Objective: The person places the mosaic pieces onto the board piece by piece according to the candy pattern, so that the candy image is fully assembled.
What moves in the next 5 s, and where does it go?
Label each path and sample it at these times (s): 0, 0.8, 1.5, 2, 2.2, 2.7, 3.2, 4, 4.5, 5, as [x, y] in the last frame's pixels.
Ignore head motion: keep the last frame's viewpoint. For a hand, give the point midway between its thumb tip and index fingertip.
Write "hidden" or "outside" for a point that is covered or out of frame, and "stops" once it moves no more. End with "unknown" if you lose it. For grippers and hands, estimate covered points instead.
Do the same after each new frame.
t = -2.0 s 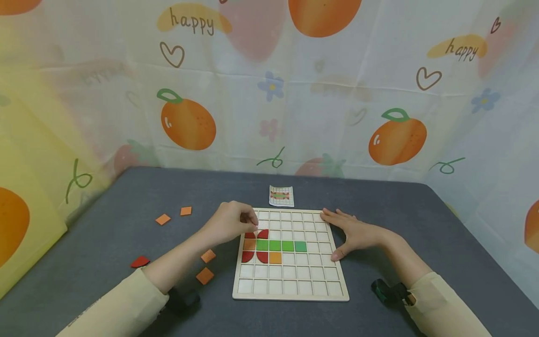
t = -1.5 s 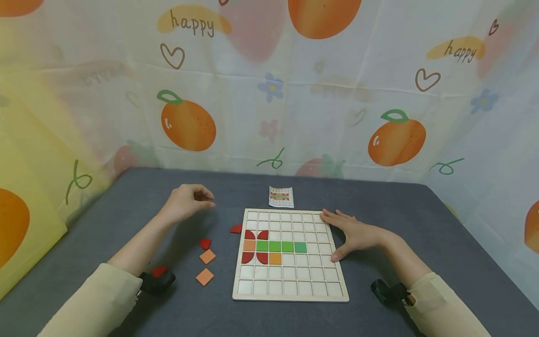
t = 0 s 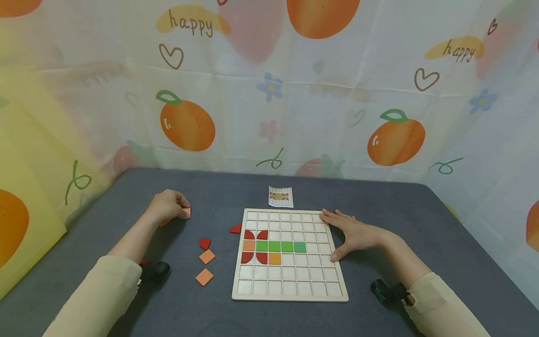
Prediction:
orange square tile: [186, 213] [191, 212] [235, 222] [269, 239] [279, 246] [289, 257] stops
left hand: [186, 213] [191, 208] [235, 219] [267, 237] [276, 244] [286, 255] [286, 256] [283, 246] [250, 219] [198, 203]

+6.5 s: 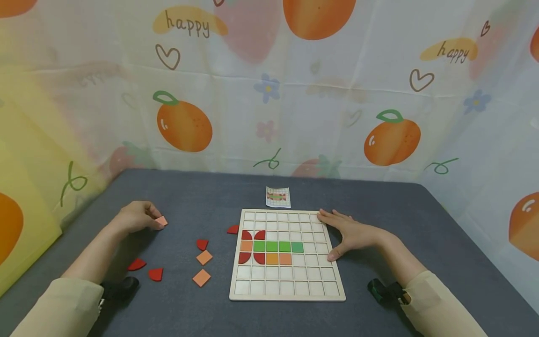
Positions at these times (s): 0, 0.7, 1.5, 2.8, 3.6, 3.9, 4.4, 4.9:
orange square tile: [161, 222] [169, 213] [242, 222] [272, 235] stops
left hand: [158, 224] [167, 209] [239, 219] [269, 233] [233, 226] [215, 241] [203, 255] [201, 258]

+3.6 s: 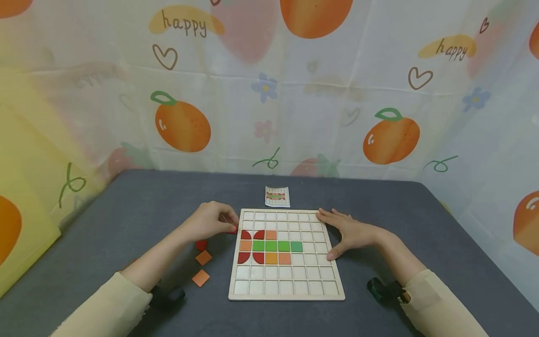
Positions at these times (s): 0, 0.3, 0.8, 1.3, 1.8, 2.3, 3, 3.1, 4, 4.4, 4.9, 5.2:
orange square tile: [204, 257] [204, 257] [204, 257] [204, 258] [202, 257] [218, 249] [252, 244] [258, 242] [284, 235] stops
left hand: [232, 226] [214, 241] [202, 255] [200, 258] [198, 256] [215, 246] [250, 241] [255, 239] [279, 231] [279, 232] [278, 232] [277, 228]

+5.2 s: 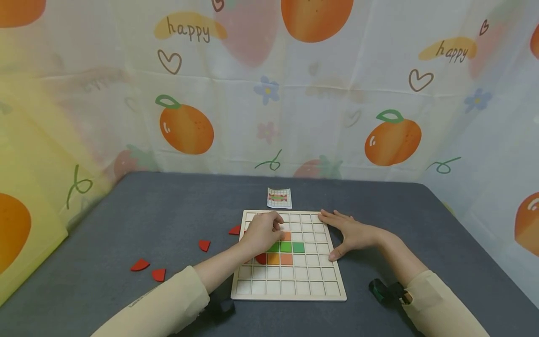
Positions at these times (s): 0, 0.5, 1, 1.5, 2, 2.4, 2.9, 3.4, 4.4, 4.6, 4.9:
red quarter-circle tile: [235, 230] [235, 230] [235, 230] [236, 230] [236, 229] [236, 229] [236, 226] [258, 224] [297, 238] stops
left hand: [279, 228] [257, 219] [226, 225] [232, 230] [234, 230] [233, 230] [233, 226] [255, 225] [294, 233] stops

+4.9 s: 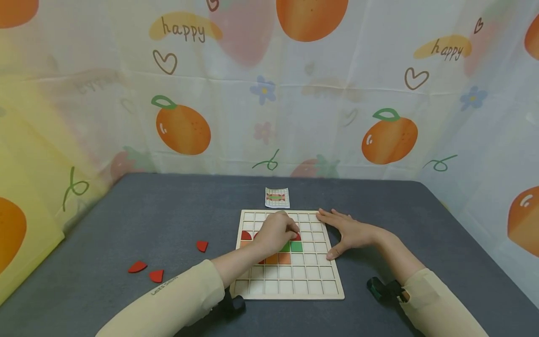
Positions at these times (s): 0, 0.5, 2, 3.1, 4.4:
red quarter-circle tile: [202, 246] [202, 246] [202, 246] [201, 245] [252, 248]
left hand: [293, 234] [292, 234] [200, 246] [200, 247] [248, 247]

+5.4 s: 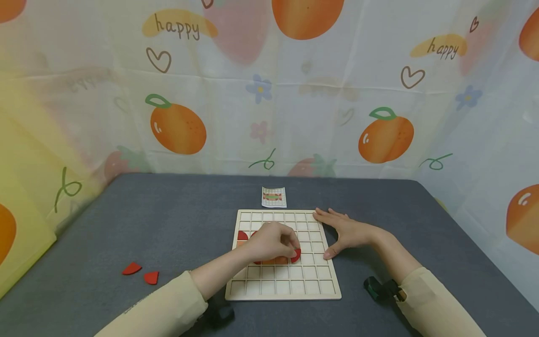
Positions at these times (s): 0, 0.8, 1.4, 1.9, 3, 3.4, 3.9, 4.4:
orange square tile: [197, 280] [197, 280] [197, 280] [197, 280] [198, 279] [197, 278] [198, 275] [205, 271]
left hand: [291, 253] [290, 255] [266, 231] [220, 247] [195, 280] [194, 278] [196, 275] [205, 270]

